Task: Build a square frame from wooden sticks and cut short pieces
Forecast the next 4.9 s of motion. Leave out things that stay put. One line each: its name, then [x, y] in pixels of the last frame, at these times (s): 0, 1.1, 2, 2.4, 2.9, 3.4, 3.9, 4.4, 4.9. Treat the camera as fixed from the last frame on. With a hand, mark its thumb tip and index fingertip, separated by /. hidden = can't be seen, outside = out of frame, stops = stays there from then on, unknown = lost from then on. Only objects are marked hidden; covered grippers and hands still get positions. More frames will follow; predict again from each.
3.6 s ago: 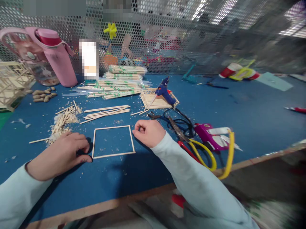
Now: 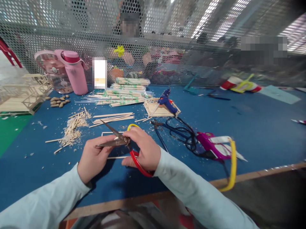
scissors with red and yellow handles: [128, 142] [132, 138] [127, 142] [127, 143] [127, 145] [128, 144] [127, 144] [128, 137] [127, 142]
right hand: [142, 165]/[143, 138] [153, 147]/[146, 139] [140, 172]/[141, 139] [140, 174]/[141, 140] [138, 163]/[143, 146] [138, 175]/[142, 143] [138, 175]/[142, 143] [140, 160]/[142, 139] [138, 170]/[142, 142]

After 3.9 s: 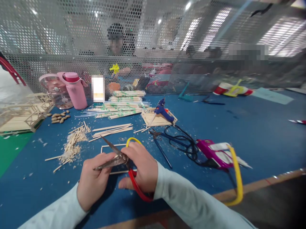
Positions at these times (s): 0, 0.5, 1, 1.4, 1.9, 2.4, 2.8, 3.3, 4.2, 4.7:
scissors with red and yellow handles: [126, 159] [127, 152] [125, 156] [126, 158] [125, 160] [125, 159] [124, 157] [128, 150] [124, 158] [125, 159]
left hand: [133, 162]/[142, 158] [135, 155]/[140, 153] [131, 159]/[141, 154] [132, 160]/[143, 156] [133, 161]/[143, 160] [130, 162]/[139, 156] [131, 161]/[139, 157] [134, 154]/[139, 154] [133, 159]/[141, 159] [135, 161]/[143, 158]
right hand: [138, 192]/[142, 156] [139, 175]/[141, 152] [138, 187]/[142, 155] [138, 193]/[142, 157] [136, 184]/[141, 161] [134, 195]/[138, 158] [134, 193]/[139, 157] [139, 180]/[142, 149] [135, 188]/[139, 159] [139, 196]/[139, 157]

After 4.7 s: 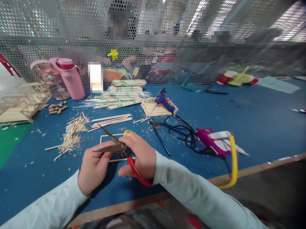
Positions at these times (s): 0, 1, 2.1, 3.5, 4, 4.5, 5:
short wooden stick: hidden hidden hidden hidden hidden [106, 151] [120, 165]
scissors with red and yellow handles: [124, 148] [125, 148] [126, 148] [127, 151] [126, 149] [166, 141] [175, 140]
left hand: [135, 149]/[143, 147] [131, 149]/[139, 147] [133, 150]/[140, 149] [131, 152]/[142, 150] [133, 149]/[140, 150] [136, 140]/[135, 138] [148, 150]/[144, 150]
right hand: [139, 181]/[138, 146] [138, 181]/[139, 145] [139, 183]/[139, 145] [139, 183]/[142, 150] [138, 172]/[142, 151] [189, 151]/[188, 139] [201, 145]/[197, 139]

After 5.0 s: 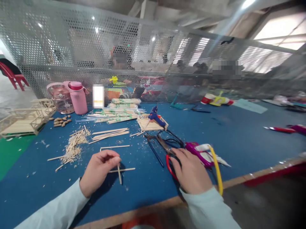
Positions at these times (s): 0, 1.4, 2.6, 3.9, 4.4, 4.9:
short wooden stick: [120, 173] [144, 146] [140, 152] [139, 155] stops
left hand: [145, 159]/[142, 159] [136, 177]/[137, 173] [133, 179]/[136, 176] [135, 176]/[136, 176] [118, 175]/[110, 178] [120, 177]/[114, 180]
right hand: [191, 157]/[188, 151] [160, 147]/[160, 141] [155, 156]/[155, 152] [154, 158]/[157, 164] [160, 175]/[162, 166] [160, 177]/[161, 170]

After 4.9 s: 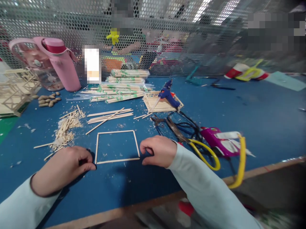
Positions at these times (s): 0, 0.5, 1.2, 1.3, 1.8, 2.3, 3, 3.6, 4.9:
long wooden stick: [105, 122] [105, 122] [105, 122] [105, 122] [105, 122] [105, 122] [105, 122] [98, 123] [104, 113]
left hand: [118, 166]/[113, 167] [103, 153]/[108, 148] [130, 164]/[130, 136] [132, 165]/[133, 138] [141, 162]/[141, 142] [142, 161]/[140, 143] [138, 157]/[138, 140] [110, 134]/[111, 131] [120, 138]/[121, 133]
right hand: [164, 163]/[166, 156] [166, 140]/[165, 137] [159, 140]/[155, 137] [158, 141]/[154, 139] [157, 141]/[153, 142] [157, 142]/[153, 143] [158, 142]/[154, 141] [189, 134]/[184, 130] [188, 103]/[193, 94]

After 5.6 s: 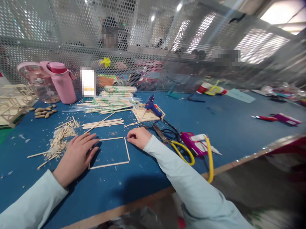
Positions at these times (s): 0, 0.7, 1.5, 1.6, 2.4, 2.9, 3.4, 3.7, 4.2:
left hand: [121, 150]/[122, 142] [132, 166]/[132, 144] [133, 165]/[132, 144] unknown
right hand: [151, 141]/[149, 142] [149, 143]/[146, 142] [149, 143]/[146, 142] [149, 142]/[146, 142] [165, 120]/[160, 116] [150, 144]/[150, 145] stops

